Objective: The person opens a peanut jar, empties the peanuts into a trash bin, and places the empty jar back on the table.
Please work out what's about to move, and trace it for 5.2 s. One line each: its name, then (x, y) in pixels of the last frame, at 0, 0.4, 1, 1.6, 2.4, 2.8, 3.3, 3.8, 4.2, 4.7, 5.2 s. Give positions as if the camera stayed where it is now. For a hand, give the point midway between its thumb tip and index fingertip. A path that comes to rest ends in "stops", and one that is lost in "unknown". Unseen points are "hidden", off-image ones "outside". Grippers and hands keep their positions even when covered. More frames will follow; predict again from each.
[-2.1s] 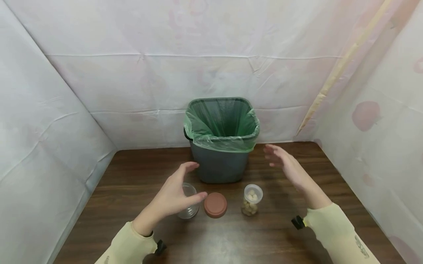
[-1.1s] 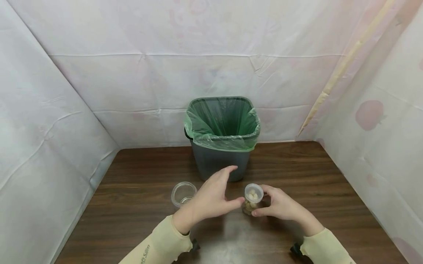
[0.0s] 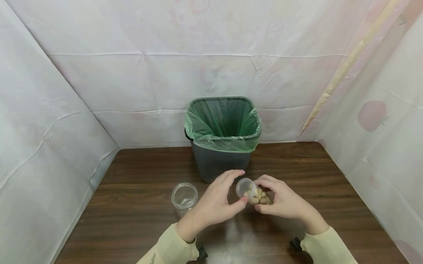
translucent plastic screw lid: (245, 188) (240, 188) (235, 187) (235, 186) (235, 185) (235, 185) (235, 183) (235, 183) (235, 184) (237, 186) (238, 189)
right hand: (253, 200) (249, 199) (247, 197) stops

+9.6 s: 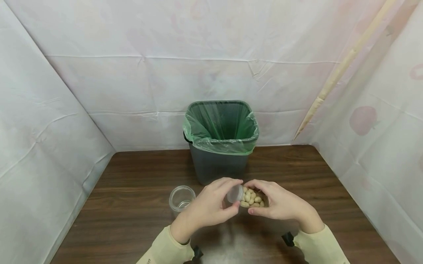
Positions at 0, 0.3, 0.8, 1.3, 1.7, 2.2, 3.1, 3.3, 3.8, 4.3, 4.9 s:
small clear jar of peanuts: (251, 197) (251, 197) (250, 198) (250, 200) (250, 201) (250, 202) (251, 204) stops
translucent plastic screw lid: (235, 194) (235, 193) (234, 193) (234, 196) (235, 198) (235, 199) (235, 199) (235, 199) (234, 200) (235, 199) (236, 202)
left hand: (240, 194) (241, 194) (240, 192) (240, 199) (238, 200) (236, 203) (241, 201) (241, 201) (239, 201) (240, 199) (237, 205)

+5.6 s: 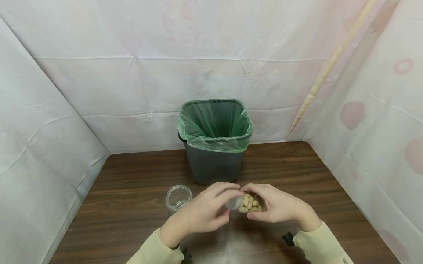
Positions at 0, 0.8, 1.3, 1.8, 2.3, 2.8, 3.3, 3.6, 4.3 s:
left hand: (234, 203) (236, 200) (236, 197) (234, 197) (236, 195) (239, 207) stops

